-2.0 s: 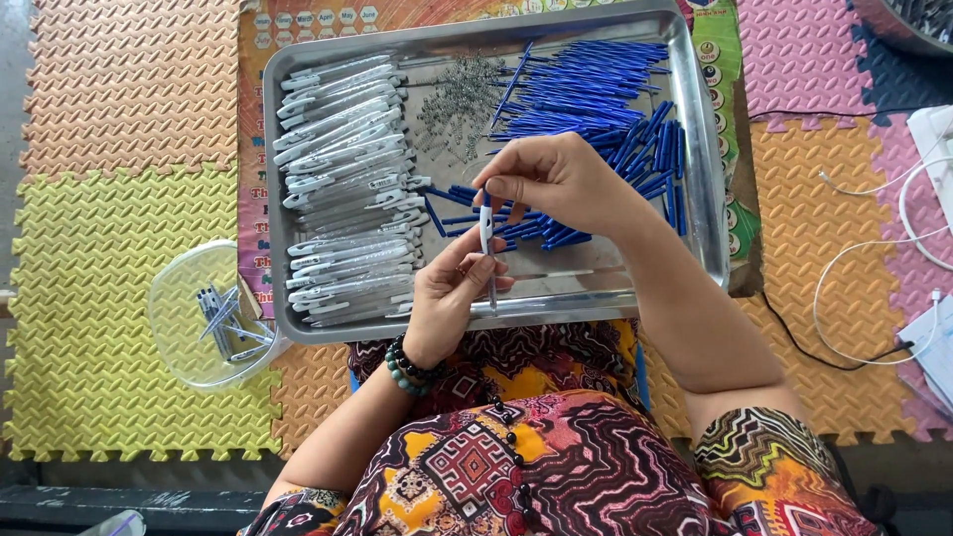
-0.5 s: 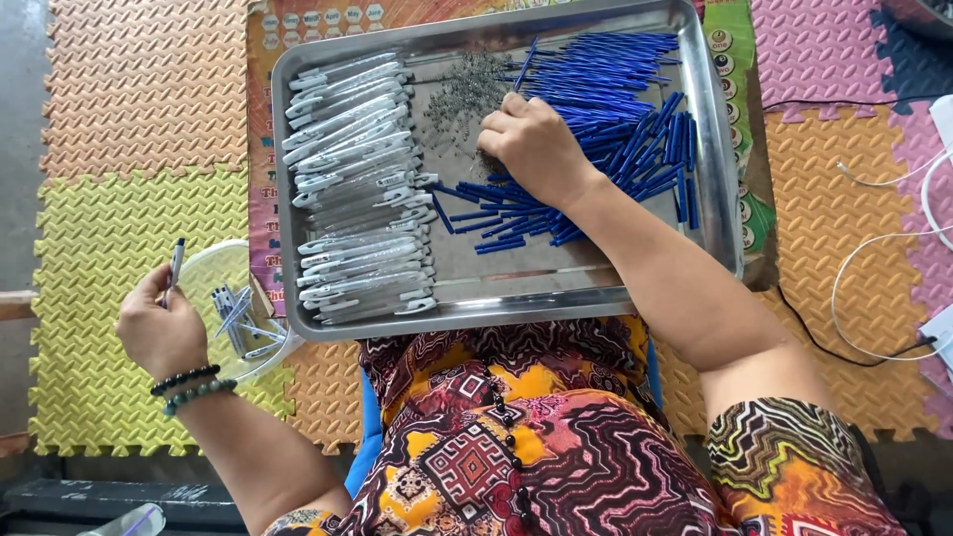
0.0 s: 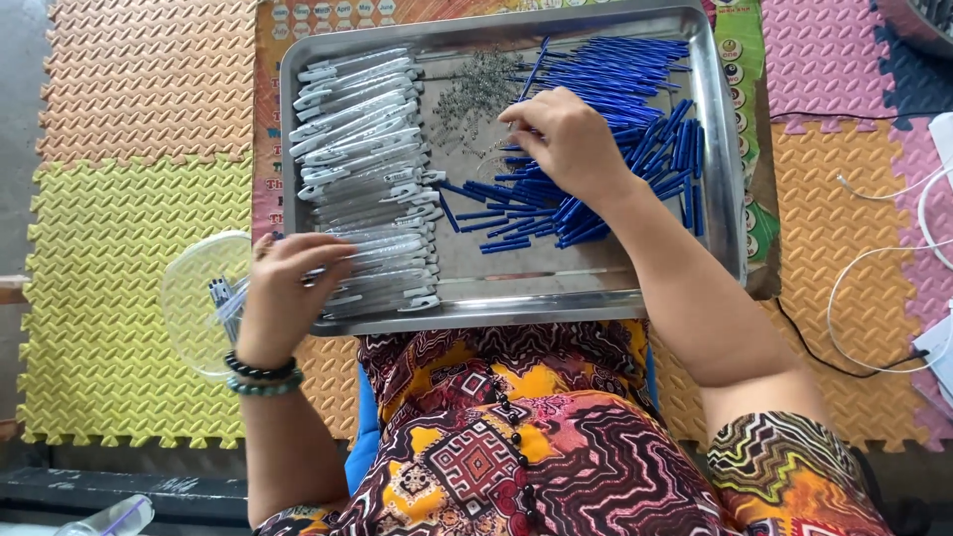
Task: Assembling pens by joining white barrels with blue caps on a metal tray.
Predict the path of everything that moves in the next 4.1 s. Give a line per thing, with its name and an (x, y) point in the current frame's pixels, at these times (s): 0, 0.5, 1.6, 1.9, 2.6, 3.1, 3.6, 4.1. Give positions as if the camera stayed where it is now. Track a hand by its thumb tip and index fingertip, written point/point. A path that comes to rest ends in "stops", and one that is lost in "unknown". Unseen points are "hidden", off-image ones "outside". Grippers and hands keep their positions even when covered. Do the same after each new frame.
white pen barrel: hidden hidden (487, 239) (489, 242) (492, 245) (490, 243) (500, 244) (507, 248)
left hand: (350, 266)/(353, 252) (354, 257)/(350, 243) (494, 239)/(480, 220) (496, 241)/(483, 225) (497, 247)/(489, 231) (491, 256)/(485, 212) (497, 258)/(504, 228) (504, 264)/(512, 233)
right hand: (510, 140)/(504, 119) (542, 118)/(539, 110) (491, 191)/(493, 172) (496, 192)/(501, 173) (538, 154)/(535, 145) (575, 138)/(574, 133) (606, 66)/(599, 78) (597, 74)/(592, 83)

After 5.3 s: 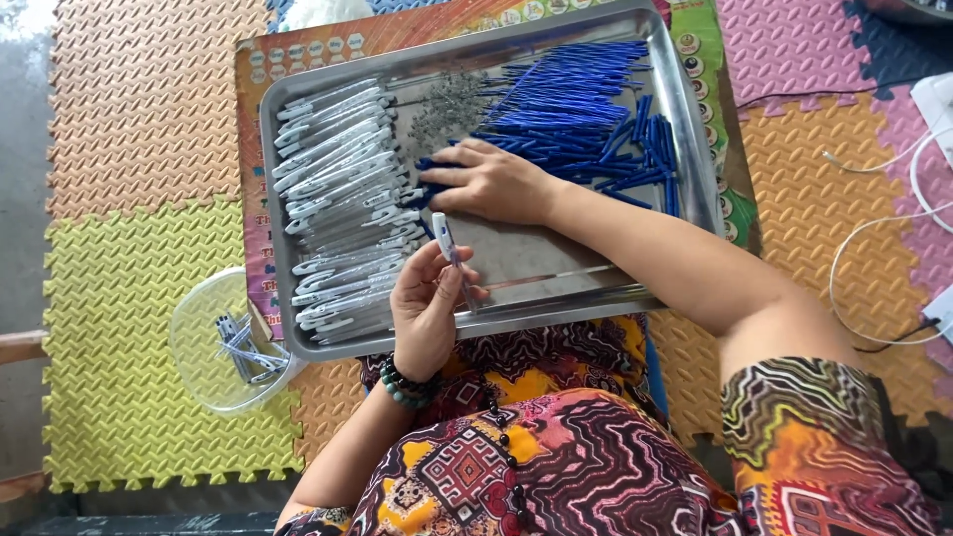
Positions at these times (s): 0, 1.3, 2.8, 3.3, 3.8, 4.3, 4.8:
white pen barrel: (451, 256) (466, 249) (474, 251) (472, 253) (475, 255) stops
pile of blue pen caps: (554, 158) (518, 157) stops
left hand: (455, 271)/(446, 240) (467, 261)/(460, 227) (473, 264)/(473, 232) (472, 264)/(472, 233) (474, 266)/(474, 235) (477, 268)/(477, 239) (481, 272)/(482, 244)
right hand: (438, 210)/(433, 205) (556, 194)/(562, 193) (467, 175)/(463, 163) (466, 187)/(458, 182) (470, 206)/(467, 205) (474, 210)/(466, 211) (480, 216)/(478, 217)

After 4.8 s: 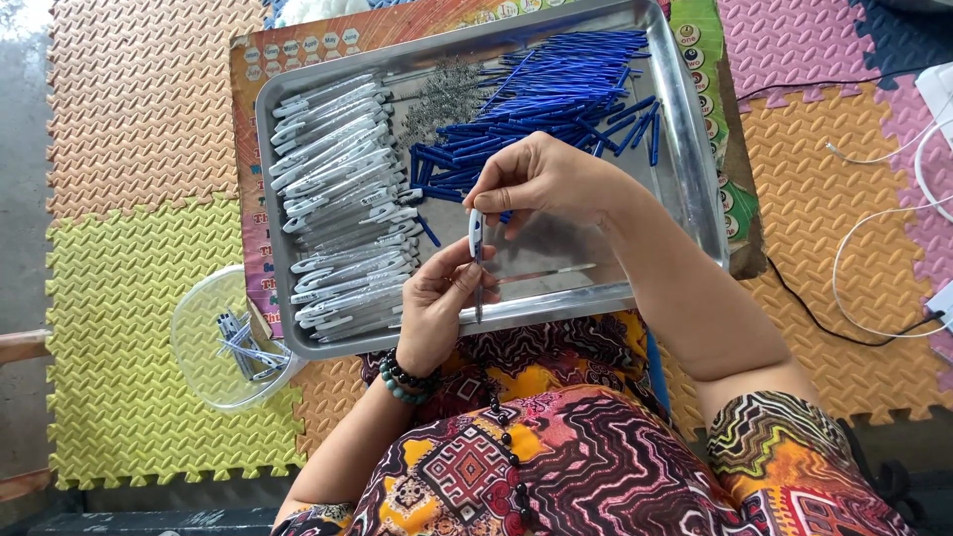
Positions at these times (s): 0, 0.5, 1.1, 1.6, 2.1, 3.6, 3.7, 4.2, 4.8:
white pen barrel: (476, 256) (477, 257) (477, 255) (163, 254) hidden hidden hidden hidden hidden
white pen barrel: hidden hidden hidden hidden hidden (450, 264) (455, 268) (471, 252) (437, 246)
left hand: (477, 268)/(478, 239) (478, 267)/(479, 239) (477, 266)/(479, 237) (185, 276)/(152, 261) (195, 344)/(187, 326) (454, 265)/(445, 258) (463, 273)/(449, 266) (442, 282)/(448, 243) (450, 258)/(459, 242)
right hand: (475, 212)/(473, 213) (472, 208)/(475, 207) (473, 204)/(469, 202) (489, 138)/(480, 135) (567, 494)/(550, 496) (495, 94)/(498, 91) (501, 87)/(500, 88) (496, 113)/(491, 97) (489, 94)/(475, 82)

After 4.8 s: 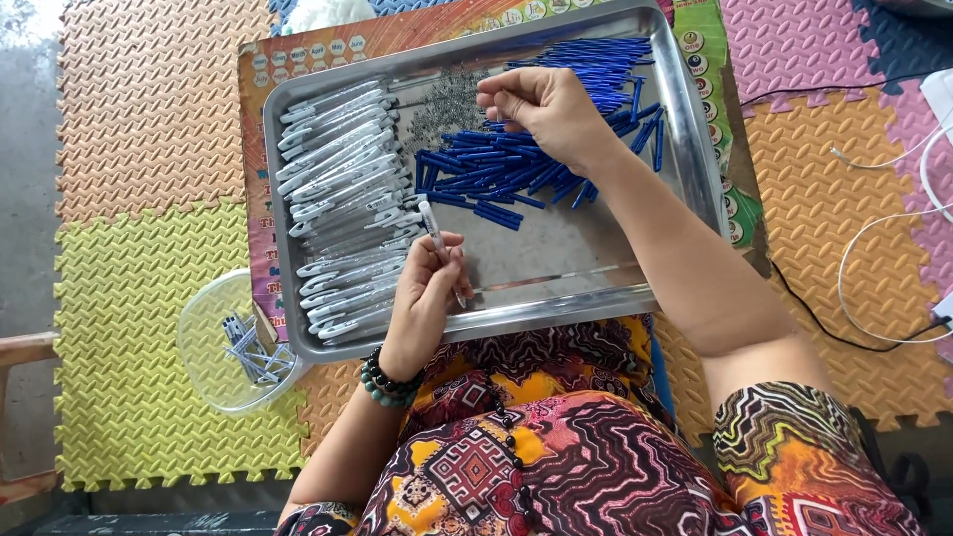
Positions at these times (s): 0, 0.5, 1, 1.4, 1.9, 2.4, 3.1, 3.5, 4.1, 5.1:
white pen barrel: (441, 250) (453, 243) (472, 262) (464, 253) (468, 254) (480, 256) stops
blue pen cap: hidden hidden hidden hidden hidden hidden hidden hidden (502, 207) (479, 198)
left hand: (453, 262)/(462, 246) (455, 253)/(457, 214) (470, 269)/(468, 232) (463, 268)/(461, 230) (465, 263)/(465, 230) (480, 271)/(478, 234) stops
right hand: (492, 100)/(478, 88) (464, 156)/(473, 144) (461, 215)/(462, 204) (560, 112)/(554, 96) (570, 89)/(578, 89) (553, 110)/(555, 106) (585, 138)/(586, 129) (562, 145)/(557, 137) (511, 204)/(506, 197) (480, 198)/(469, 174)

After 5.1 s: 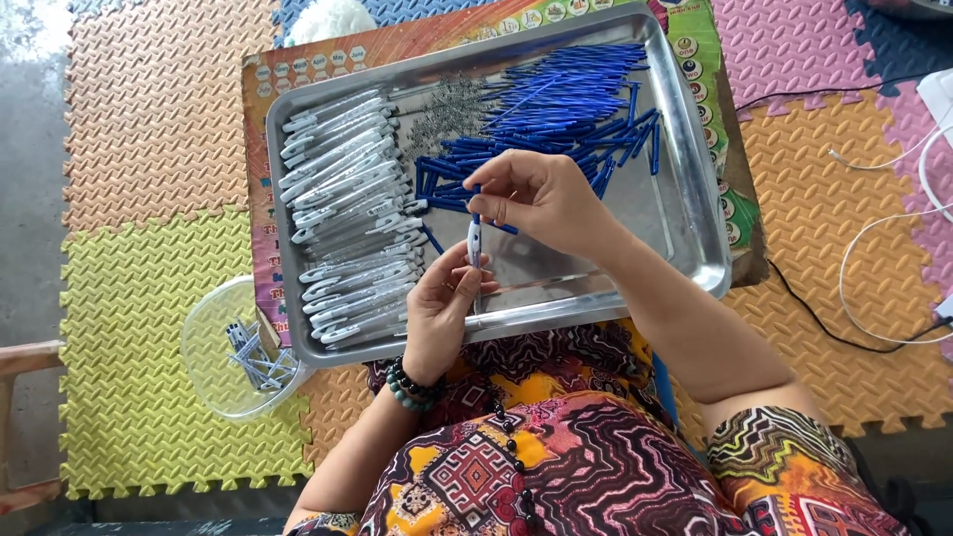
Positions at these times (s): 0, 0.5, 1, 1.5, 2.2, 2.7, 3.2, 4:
white pen barrel: (475, 261) (473, 260) (476, 262) (233, 259) hidden hidden hidden hidden
white pen barrel: hidden hidden hidden hidden hidden hidden (341, 250) (479, 251)
left hand: (476, 272)/(473, 240) (475, 272)/(471, 240) (477, 273)/(473, 240) (238, 289)/(217, 261) (278, 266)/(275, 259) (357, 280)/(358, 266) (333, 280)/(323, 253) (491, 264)/(490, 217)
right hand: (477, 204)/(467, 180) (478, 200)/(466, 193) (474, 224)/(472, 216) (531, 125)/(530, 115) (475, 128)/(484, 122) (502, 155)/(496, 147) (511, 135)/(519, 133) (476, 192)/(485, 182)

